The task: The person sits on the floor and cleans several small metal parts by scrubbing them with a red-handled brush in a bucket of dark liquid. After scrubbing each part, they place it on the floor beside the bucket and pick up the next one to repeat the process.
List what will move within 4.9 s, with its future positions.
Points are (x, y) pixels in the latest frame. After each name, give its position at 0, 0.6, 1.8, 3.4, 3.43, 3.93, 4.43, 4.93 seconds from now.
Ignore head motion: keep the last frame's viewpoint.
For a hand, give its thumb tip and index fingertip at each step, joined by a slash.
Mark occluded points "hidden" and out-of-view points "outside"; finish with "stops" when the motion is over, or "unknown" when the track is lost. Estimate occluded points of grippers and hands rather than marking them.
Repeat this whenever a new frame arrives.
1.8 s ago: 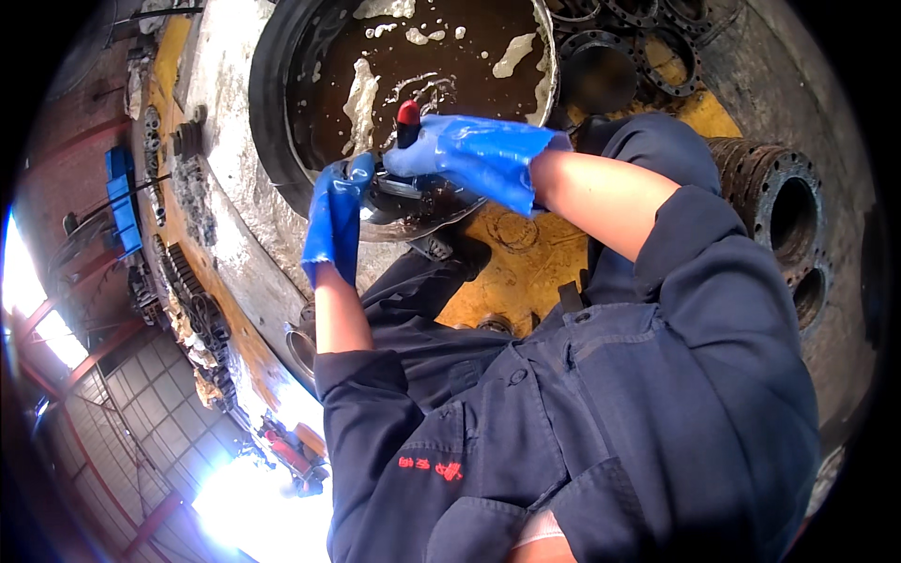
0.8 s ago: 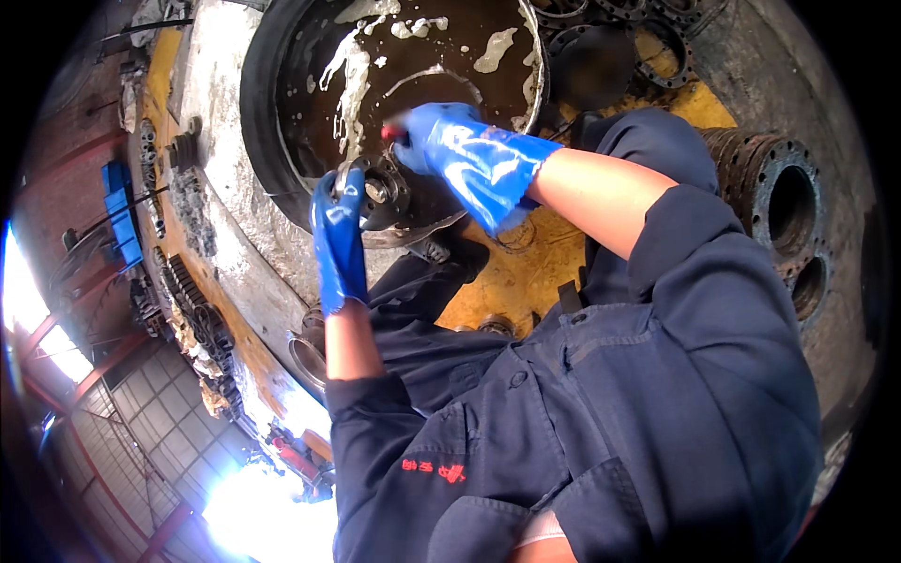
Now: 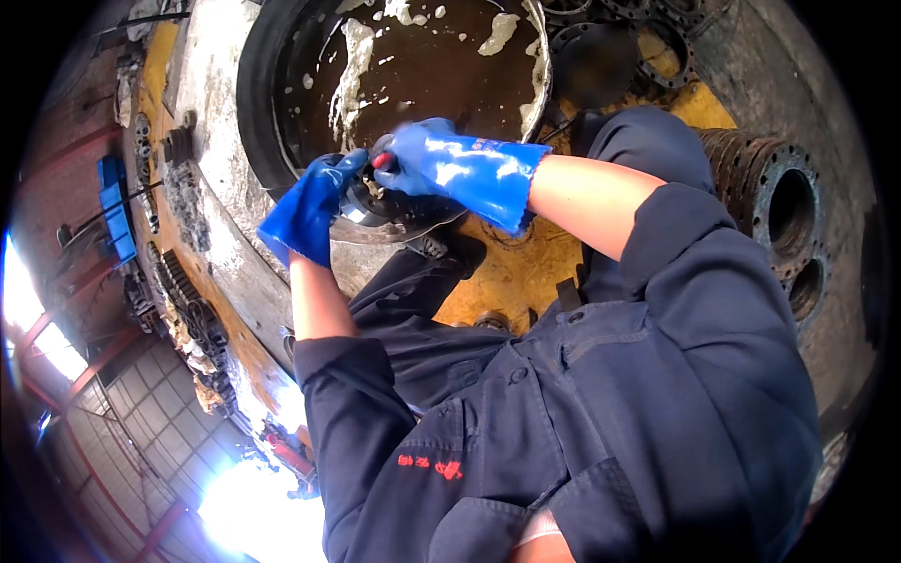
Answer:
red-tipped black-handled brush: (386, 165) (392, 156) (394, 110) (411, 101) (407, 89) (379, 115) (398, 106) (370, 125)
round steel hub with bolt holes: (374, 197) (372, 198) (364, 188) (384, 182) (380, 179) (366, 193) (386, 180) (368, 197)
left hand: (359, 155)/(362, 163) (356, 170)/(330, 177) (372, 207)/(354, 184) (387, 174)/(376, 157) (388, 179)/(372, 158) (379, 204)/(360, 176) (388, 175)/(368, 154) (377, 209)/(357, 183)
right hand: (385, 176)/(388, 167) (380, 169)/(388, 170) (377, 119)/(391, 131) (409, 112)/(421, 108) (402, 102)/(414, 100) (368, 129)/(382, 136) (392, 114)/(408, 111) (357, 135)/(377, 144)

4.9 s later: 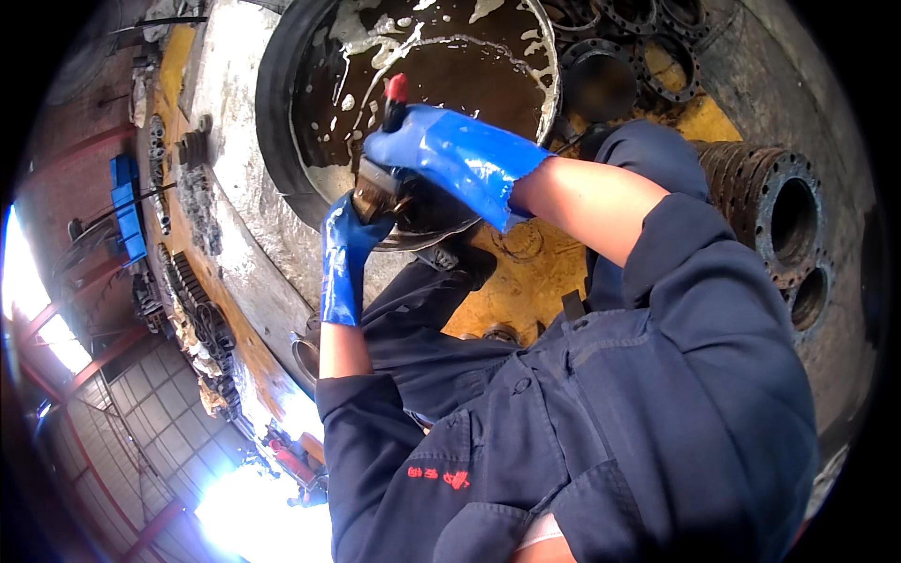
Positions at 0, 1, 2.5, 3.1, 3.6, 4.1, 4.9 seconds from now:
red-tipped black-handled brush: (389, 134) (377, 156) (424, 121) (397, 137) (410, 130) (416, 115) (384, 141)
round steel hub with bolt holes: (383, 204) (378, 216) (405, 184) (388, 206) (398, 197) (387, 198) (386, 200)
left hand: (391, 216)/(372, 190) (394, 216)/(387, 197) (401, 180)/(395, 169) (392, 217)/(371, 197) (370, 195)/(369, 170) (384, 205)/(392, 192) (377, 199)/(383, 182)
right hand: (375, 143)/(395, 153) (361, 170)/(376, 173) (418, 129)/(429, 127) (396, 150)/(401, 161) (391, 134)/(403, 145) (406, 126)/(416, 126) (372, 153)/(380, 161)

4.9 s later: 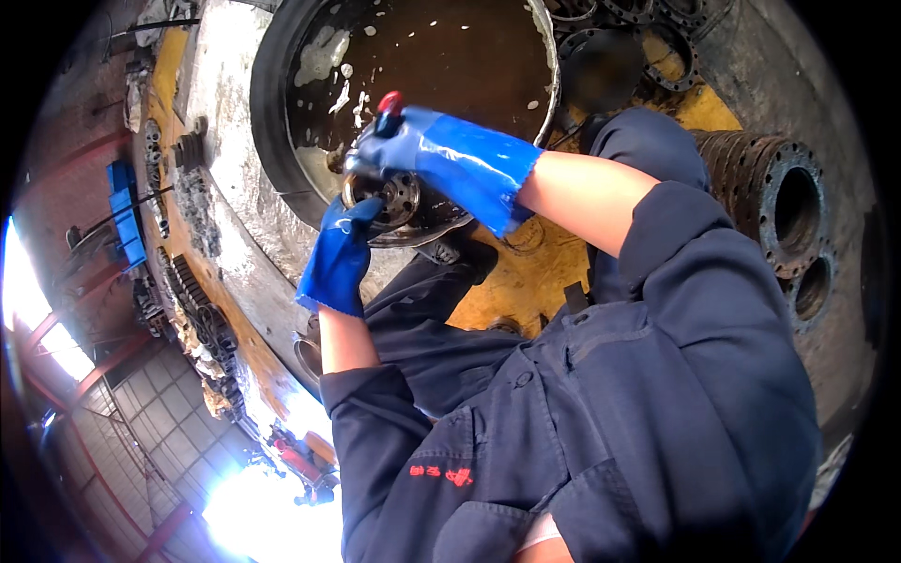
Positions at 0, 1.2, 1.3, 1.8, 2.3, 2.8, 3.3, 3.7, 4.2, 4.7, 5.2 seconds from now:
red-tipped black-handled brush: (380, 138) (392, 137) (396, 135) (457, 145) (497, 119) (506, 110) (500, 113) (483, 120) (466, 127) stops
round steel hub with bolt holes: (384, 197) (382, 195) (381, 196) (385, 188) (377, 190) (330, 179) (337, 189) (355, 183) (345, 184) stops
left hand: (375, 197)/(381, 179) (343, 173)/(364, 175) (345, 174)/(366, 176) (373, 201)/(385, 186) (367, 183)/(385, 183) (316, 192)/(335, 175) (321, 198)/(343, 180) (335, 192)/(350, 175) (325, 193)/(336, 178) stops
right hand: (368, 150)/(377, 158) (367, 157)/(375, 164) (381, 152)/(392, 156) (448, 159)/(460, 146) (483, 124)/(501, 118) (491, 118)/(511, 112) (486, 122)/(507, 110) (483, 128)/(494, 119) (472, 135)/(481, 130) stops

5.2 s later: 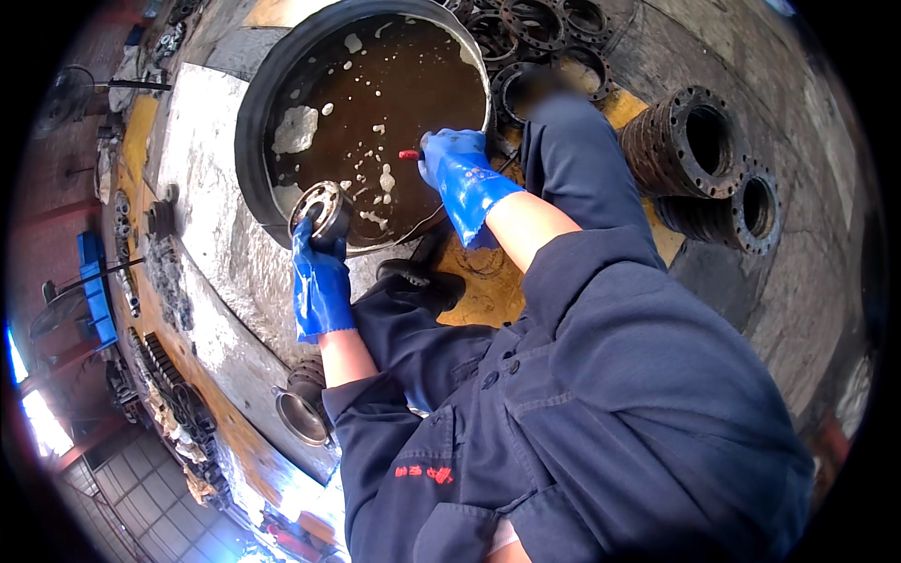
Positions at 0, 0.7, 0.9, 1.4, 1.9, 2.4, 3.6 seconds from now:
red-tipped black-handled brush: (420, 155) (446, 132) (453, 118) (450, 121) (450, 128) (450, 109) (452, 94)
round steel hub with bolt holes: (321, 215) (327, 205) (328, 208) (334, 196) (319, 210) (277, 389) (502, 359)
left hand: (303, 219)/(310, 209) (323, 213)/(326, 196) (323, 206)/(331, 194) (327, 192)/(334, 183) (296, 203)/(309, 188) (306, 408)/(307, 386) (500, 364)/(505, 352)
right hand: (427, 157)/(434, 152) (434, 142)/(442, 131) (439, 136)/(460, 127) (437, 137)/(451, 130) (438, 142)/(453, 132) (442, 132)/(457, 122) (444, 122)/(455, 107)

